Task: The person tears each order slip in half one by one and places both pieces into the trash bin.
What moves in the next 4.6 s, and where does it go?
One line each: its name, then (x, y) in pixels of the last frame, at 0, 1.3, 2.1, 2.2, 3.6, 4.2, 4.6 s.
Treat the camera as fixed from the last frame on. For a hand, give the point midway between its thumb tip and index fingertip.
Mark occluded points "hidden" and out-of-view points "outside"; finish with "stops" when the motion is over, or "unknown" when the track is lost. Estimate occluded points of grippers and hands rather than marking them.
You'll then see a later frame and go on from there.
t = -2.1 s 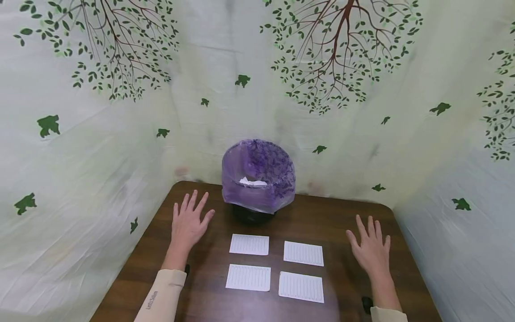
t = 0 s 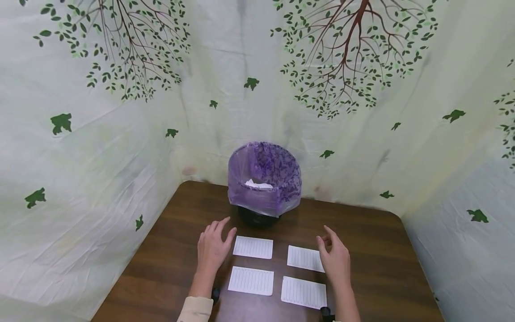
left hand: (226, 223) (235, 229) (242, 232) (241, 233) (244, 236) (246, 237) (246, 240)
right hand: (313, 231) (278, 234) (267, 236) (265, 236) (255, 237) stops

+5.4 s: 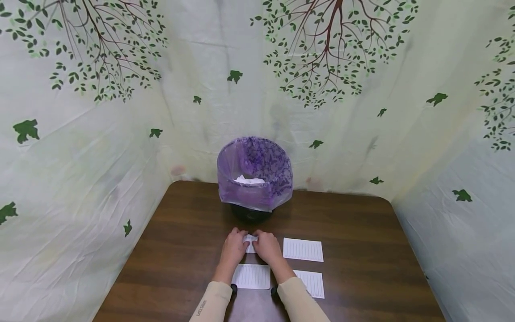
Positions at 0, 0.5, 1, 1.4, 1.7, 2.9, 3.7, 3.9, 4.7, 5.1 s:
white lined order slip: (250, 243) (251, 244) (254, 240) (261, 236) (265, 233) (274, 233) (276, 232) (277, 232) (277, 230) (269, 232)
left hand: (240, 238) (241, 238) (246, 231) (253, 229) (257, 226) (266, 224) (266, 222) (267, 222) (265, 222) (261, 221)
right hand: (246, 238) (246, 237) (251, 233) (258, 229) (261, 227) (269, 227) (274, 224) (276, 223) (283, 222) (288, 223)

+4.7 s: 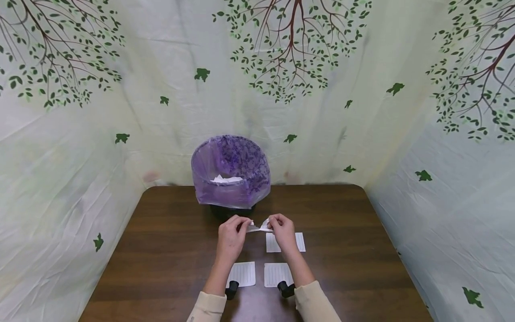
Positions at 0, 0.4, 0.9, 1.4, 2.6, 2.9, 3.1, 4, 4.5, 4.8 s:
white lined order slip: (257, 227) (248, 230) (244, 224) (235, 195) (225, 169) (226, 171) (231, 176) hidden hidden hidden
left hand: (243, 220) (239, 219) (235, 215) (222, 187) (213, 163) (214, 163) (215, 164) (240, 198) (256, 216) (260, 223)
right hand: (262, 219) (268, 219) (267, 213) (258, 184) (232, 161) (232, 160) (236, 161) (268, 190) (276, 209) (278, 219)

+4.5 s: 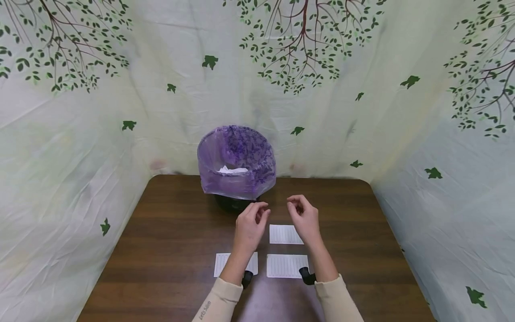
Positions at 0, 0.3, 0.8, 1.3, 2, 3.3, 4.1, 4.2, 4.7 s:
white lined order slip: (286, 234) (286, 234) (286, 234) (286, 234) (288, 232) (286, 236) (275, 233) (273, 233) (267, 234)
left hand: (261, 208) (265, 215) (271, 220) (275, 225) (276, 226) (275, 230) (267, 224) (265, 224) (260, 223)
right hand: (281, 202) (283, 212) (285, 222) (287, 225) (284, 225) (281, 229) (271, 223) (270, 223) (264, 224)

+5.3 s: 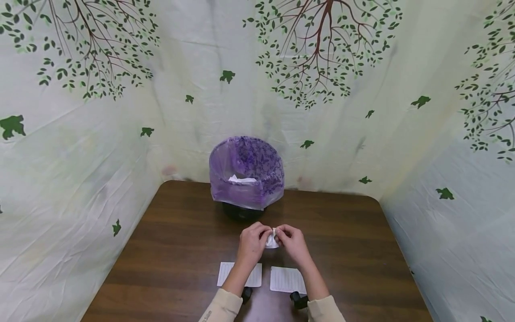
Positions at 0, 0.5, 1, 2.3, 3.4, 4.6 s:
white lined order slip: (272, 240) (271, 236) (267, 232) (256, 216) (242, 169) (246, 178)
left hand: (264, 230) (262, 227) (258, 221) (243, 207) (232, 164) (234, 178)
right hand: (268, 232) (270, 227) (273, 226) (285, 209) (253, 164) (253, 170)

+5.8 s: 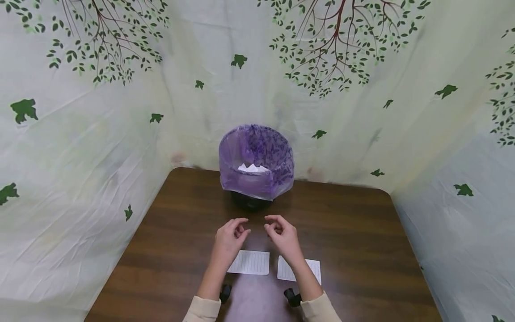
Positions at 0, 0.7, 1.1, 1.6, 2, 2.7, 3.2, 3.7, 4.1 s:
white lined order slip: (249, 262) (249, 262) (250, 262) (252, 263) (256, 258) (267, 237) (267, 234) (273, 230) (271, 222)
left hand: (242, 226) (241, 251) (241, 253) (242, 254) (248, 246) (262, 229) (259, 224) stops
right hand: (257, 222) (249, 249) (246, 253) (247, 254) (251, 246) (264, 229) (267, 225) (275, 221) (284, 217)

